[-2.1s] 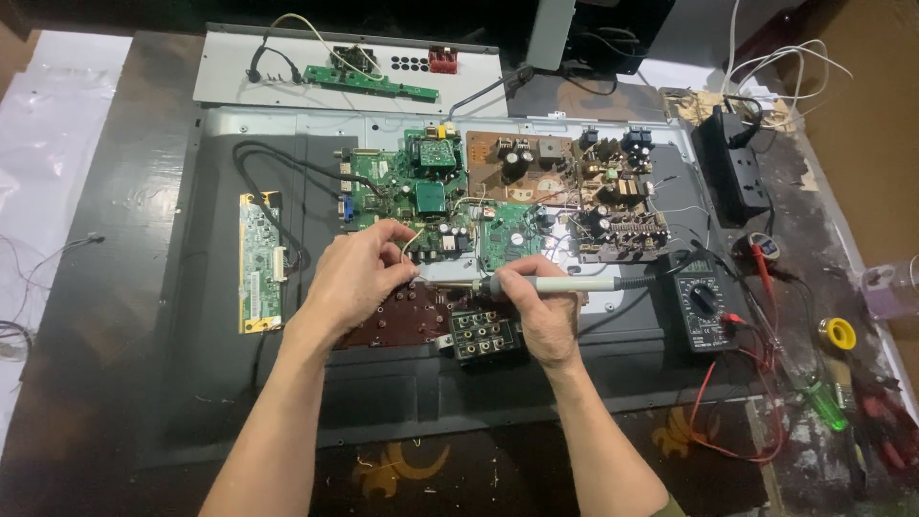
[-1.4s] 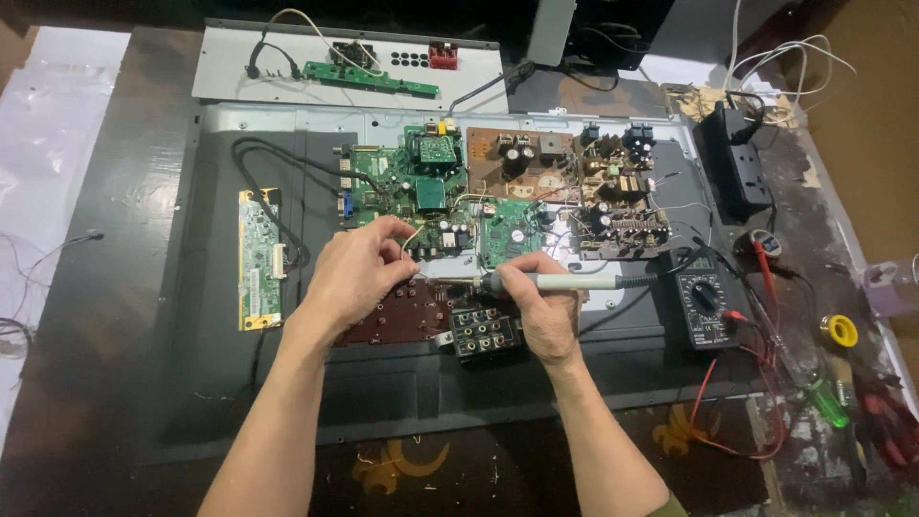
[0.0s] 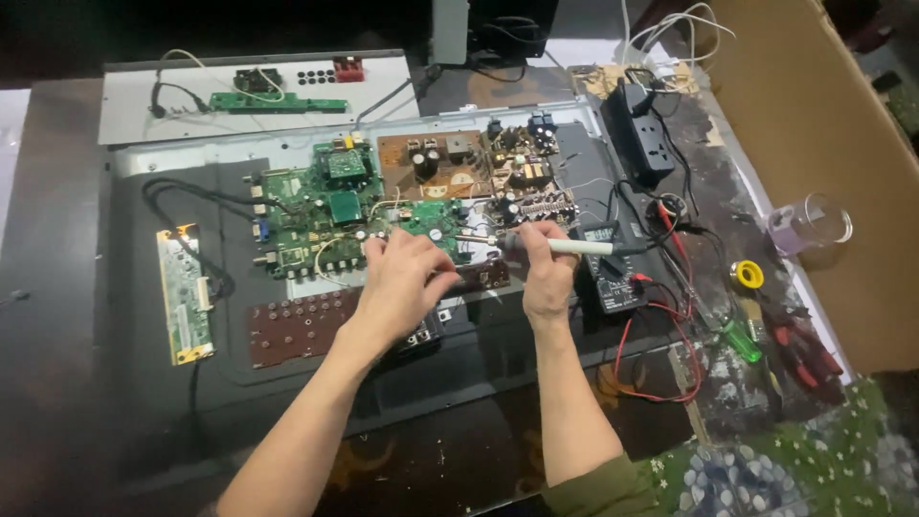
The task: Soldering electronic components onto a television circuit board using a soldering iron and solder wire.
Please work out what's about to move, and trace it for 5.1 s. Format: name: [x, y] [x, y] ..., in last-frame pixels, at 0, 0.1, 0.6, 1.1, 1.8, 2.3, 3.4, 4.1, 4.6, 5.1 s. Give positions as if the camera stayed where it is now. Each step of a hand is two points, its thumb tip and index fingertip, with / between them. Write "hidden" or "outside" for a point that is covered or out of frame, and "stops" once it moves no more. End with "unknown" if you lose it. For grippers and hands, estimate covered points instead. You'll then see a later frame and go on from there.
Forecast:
white-handled soldering iron: [551, 244] [558, 242] [554, 246] [517, 202] [500, 200] [501, 201] [497, 200] [501, 199] [502, 183] [470, 204]
left hand: [453, 280]/[447, 273] [463, 290]/[458, 275] [440, 263]/[439, 250] [401, 193]/[388, 190] [395, 197]/[389, 198] [402, 192]/[398, 191] [411, 203]/[402, 185] [392, 232]/[392, 205] [417, 210]/[421, 198] [418, 217]/[418, 206]
right hand: [523, 225]/[515, 234] [526, 221]/[518, 233] [525, 222]/[518, 238] [485, 179]/[480, 190] [461, 176]/[461, 186] [470, 176]/[468, 190] [465, 180]/[466, 193] [468, 176]/[467, 190] [480, 162]/[469, 149] [426, 199]/[434, 177]

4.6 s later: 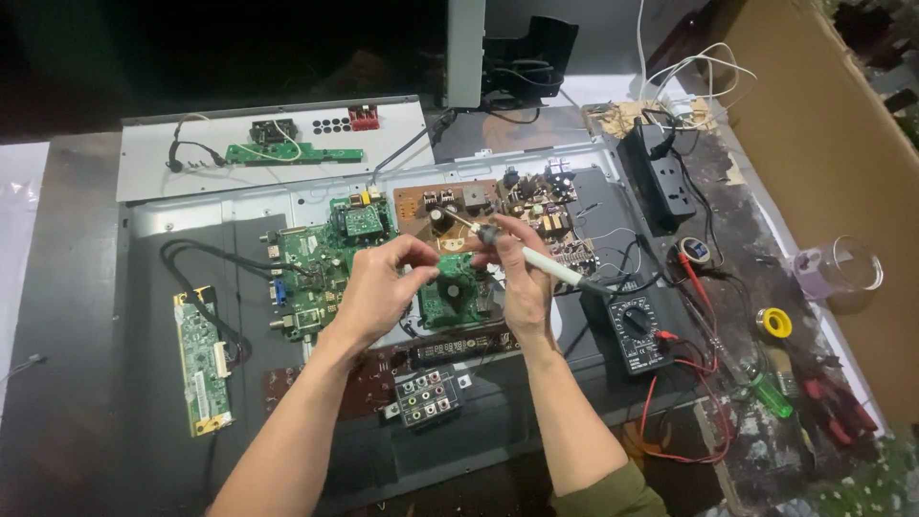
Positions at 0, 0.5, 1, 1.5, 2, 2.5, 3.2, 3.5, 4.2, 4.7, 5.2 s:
white-handled soldering iron: [524, 253] [491, 272] [512, 268] [532, 261] [523, 257] [523, 264] stops
left hand: [435, 274]/[439, 262] [437, 281]/[436, 270] [440, 281]/[444, 277] [428, 259]/[429, 255] [418, 251]/[420, 247] [422, 254]/[424, 251] [422, 257]/[429, 250] [422, 257]/[429, 250] [424, 254]/[431, 249] [422, 255]/[434, 248] [429, 249]/[438, 242]
right hand: [501, 233]/[490, 216] [446, 266]/[454, 243] [459, 257]/[476, 235] [499, 235]/[493, 229] [484, 239]/[486, 232] [488, 238]/[487, 243] [488, 242]/[489, 249] [488, 243]/[488, 252] [486, 241]/[485, 251] [492, 243]/[491, 253] [494, 241]/[491, 254]

